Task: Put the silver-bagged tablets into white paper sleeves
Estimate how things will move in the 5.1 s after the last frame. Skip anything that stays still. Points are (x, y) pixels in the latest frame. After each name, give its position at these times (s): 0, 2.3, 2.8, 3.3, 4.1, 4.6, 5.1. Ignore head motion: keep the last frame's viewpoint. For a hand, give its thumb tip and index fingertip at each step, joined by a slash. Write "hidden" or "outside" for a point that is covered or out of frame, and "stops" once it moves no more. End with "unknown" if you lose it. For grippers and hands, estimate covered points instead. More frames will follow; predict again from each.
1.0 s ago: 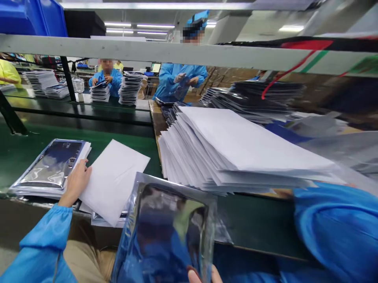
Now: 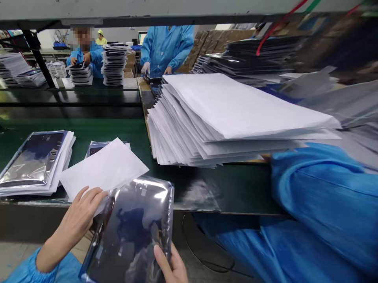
white paper sleeve: (103, 173) (85, 254) outside outside outside (263, 46) (241, 98)
left hand: (87, 206)/(108, 194) (55, 265)/(58, 259) outside outside unknown

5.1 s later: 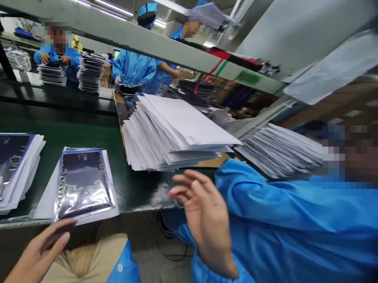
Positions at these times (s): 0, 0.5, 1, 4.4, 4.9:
silver-bagged tablet: (84, 182) (86, 184) (88, 183) (108, 225) outside
white paper sleeve: hidden hidden hidden (68, 207) (29, 274)
right hand: (185, 179)/(179, 173) (111, 195)/(111, 186) (111, 189)/(114, 181) (115, 236)/(116, 227) (119, 263)/(112, 261)

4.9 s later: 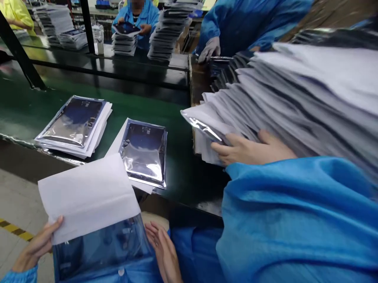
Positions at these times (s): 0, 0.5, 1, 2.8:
silver-bagged tablet: (100, 248) (100, 271) outside hidden
white paper sleeve: (90, 198) (101, 222) (102, 259) (375, 64)
left hand: (69, 218)/(69, 208) (78, 229)/(81, 226) (71, 274)/(74, 279) (112, 190)/(115, 184)
right hand: (158, 230)/(150, 224) (139, 222)/(132, 216) (140, 259)/(136, 259) (323, 142)/(337, 125)

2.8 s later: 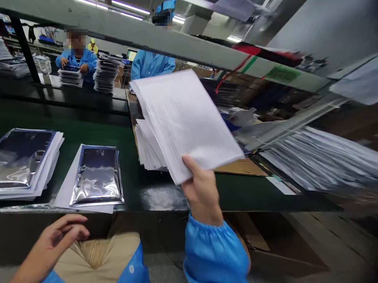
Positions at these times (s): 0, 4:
white paper sleeve: (186, 122) (176, 147)
white paper sleeve: (70, 189) (97, 191)
left hand: (72, 232)/(77, 223) (83, 253)/(85, 257)

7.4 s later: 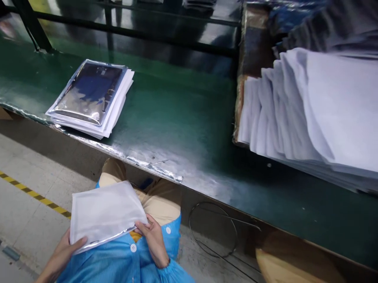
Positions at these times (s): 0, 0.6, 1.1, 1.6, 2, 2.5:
white paper sleeve: (106, 215) (110, 216) (98, 218) outside outside outside
stack of bagged tablets and sleeves: (90, 97) (90, 97) (90, 97) (90, 97) (90, 97) (73, 91)
right hand: (136, 221)/(138, 216) (144, 243)/(140, 236) (132, 251)/(125, 224) unknown

